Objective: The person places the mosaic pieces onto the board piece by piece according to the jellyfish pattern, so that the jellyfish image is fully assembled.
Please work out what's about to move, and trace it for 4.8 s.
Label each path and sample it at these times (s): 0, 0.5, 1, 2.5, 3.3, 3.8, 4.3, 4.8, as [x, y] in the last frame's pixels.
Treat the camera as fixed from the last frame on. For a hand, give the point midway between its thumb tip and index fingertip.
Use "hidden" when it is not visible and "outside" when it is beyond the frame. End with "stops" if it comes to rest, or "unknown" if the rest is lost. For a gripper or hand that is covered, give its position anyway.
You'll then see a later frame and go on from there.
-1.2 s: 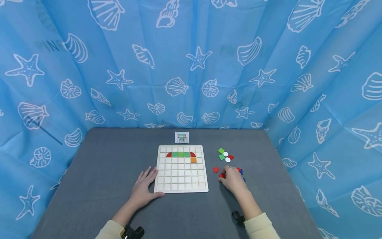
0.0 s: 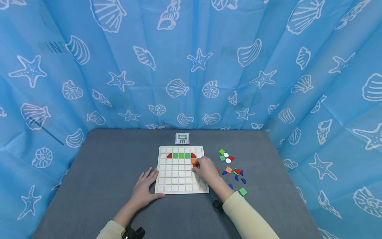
green square tile: [223, 158] [223, 158] [223, 158] [222, 157] [206, 156] [194, 161] [189, 166] [188, 166]
right hand: [197, 168] [197, 167] [205, 165] [226, 158] [209, 158] [197, 161] [192, 167] [190, 167]

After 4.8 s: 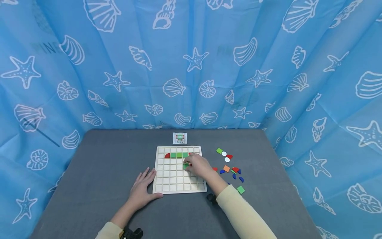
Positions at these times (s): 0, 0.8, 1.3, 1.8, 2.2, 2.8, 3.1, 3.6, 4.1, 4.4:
lime green square tile: [219, 151] [219, 151] [219, 151] [216, 151] [206, 151] [191, 156] [187, 158] [181, 164] stops
right hand: [188, 167] [213, 149] [222, 151] [220, 151] [210, 151] [194, 157] [190, 160] [184, 165] [183, 167] [180, 167]

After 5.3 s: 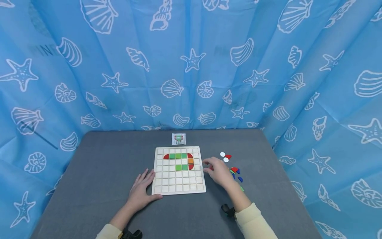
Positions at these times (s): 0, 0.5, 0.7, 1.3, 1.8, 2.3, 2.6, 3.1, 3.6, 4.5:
green square tile: [233, 172] [233, 172] [233, 172] [234, 168] [229, 165] [207, 159] [198, 159] [186, 161] [176, 164] [172, 167]
right hand: [207, 166] [229, 172] [234, 172] [236, 169] [233, 166] [211, 161] [202, 160] [189, 161] [179, 165] [175, 168]

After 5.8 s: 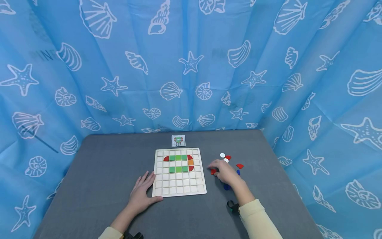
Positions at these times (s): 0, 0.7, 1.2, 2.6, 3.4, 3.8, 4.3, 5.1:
red quarter-circle piece: [213, 172] [211, 171] [201, 166] [168, 169] stops
right hand: [215, 171] [214, 173] [203, 167] [170, 170] [167, 167] [174, 166] [190, 163] [226, 168]

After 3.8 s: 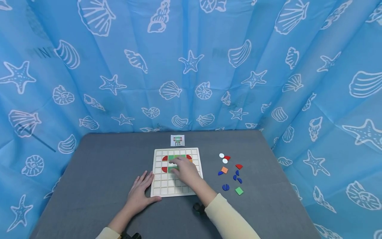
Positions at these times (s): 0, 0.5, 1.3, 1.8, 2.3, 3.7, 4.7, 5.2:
orange square tile: [224, 170] [224, 170] [224, 170] [224, 169] [217, 163] [176, 163] [164, 164] [164, 164]
right hand: [173, 166] [189, 164] [225, 169] [227, 170] [220, 163] [179, 165] [166, 165] [172, 164]

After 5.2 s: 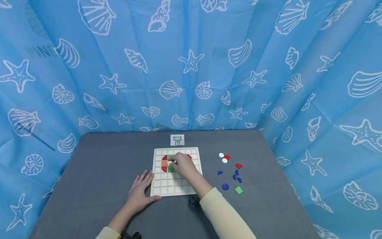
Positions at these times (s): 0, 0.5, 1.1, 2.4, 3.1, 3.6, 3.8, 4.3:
white round eye piece: [224, 160] [224, 160] [224, 160] [224, 160] [221, 163] [209, 160] [202, 159] [188, 160]
right hand: [172, 163] [182, 162] [204, 160] [227, 160] [224, 165] [212, 161] [205, 160] [190, 161]

